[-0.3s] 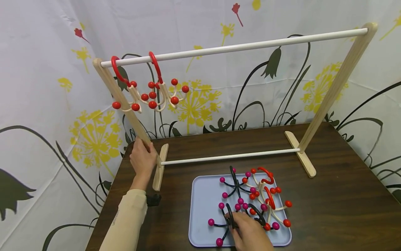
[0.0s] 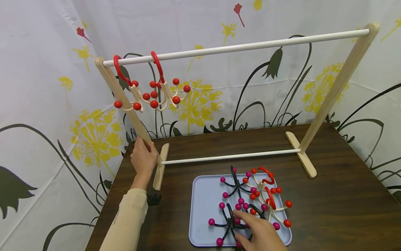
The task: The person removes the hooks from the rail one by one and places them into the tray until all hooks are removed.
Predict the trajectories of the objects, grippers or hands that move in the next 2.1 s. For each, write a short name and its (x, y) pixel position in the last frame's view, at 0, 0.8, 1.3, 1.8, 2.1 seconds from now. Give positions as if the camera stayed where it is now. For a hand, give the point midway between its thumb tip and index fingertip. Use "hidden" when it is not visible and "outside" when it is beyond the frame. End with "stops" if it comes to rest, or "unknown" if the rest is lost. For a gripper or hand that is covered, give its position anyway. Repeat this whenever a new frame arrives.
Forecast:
cream and red hook with red balls: (164, 87) (164, 87) (164, 87) (164, 87) (174, 86)
right hand: (223, 223) (217, 168) (177, 108) (160, 88) (166, 87)

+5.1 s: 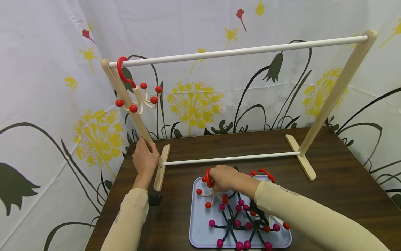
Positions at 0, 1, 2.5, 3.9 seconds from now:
cream and red hook with red balls: (137, 91) (137, 91) (137, 91) (175, 89)
right hand: (205, 186) (211, 181) (138, 105) (166, 91)

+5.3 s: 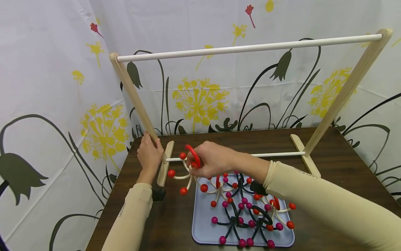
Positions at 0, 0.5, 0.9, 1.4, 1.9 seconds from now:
cream and red hook with red balls: (192, 169) (197, 198) (199, 208) (205, 211) (208, 209)
right hand: (184, 169) (187, 201) (191, 209) (200, 210) (203, 200)

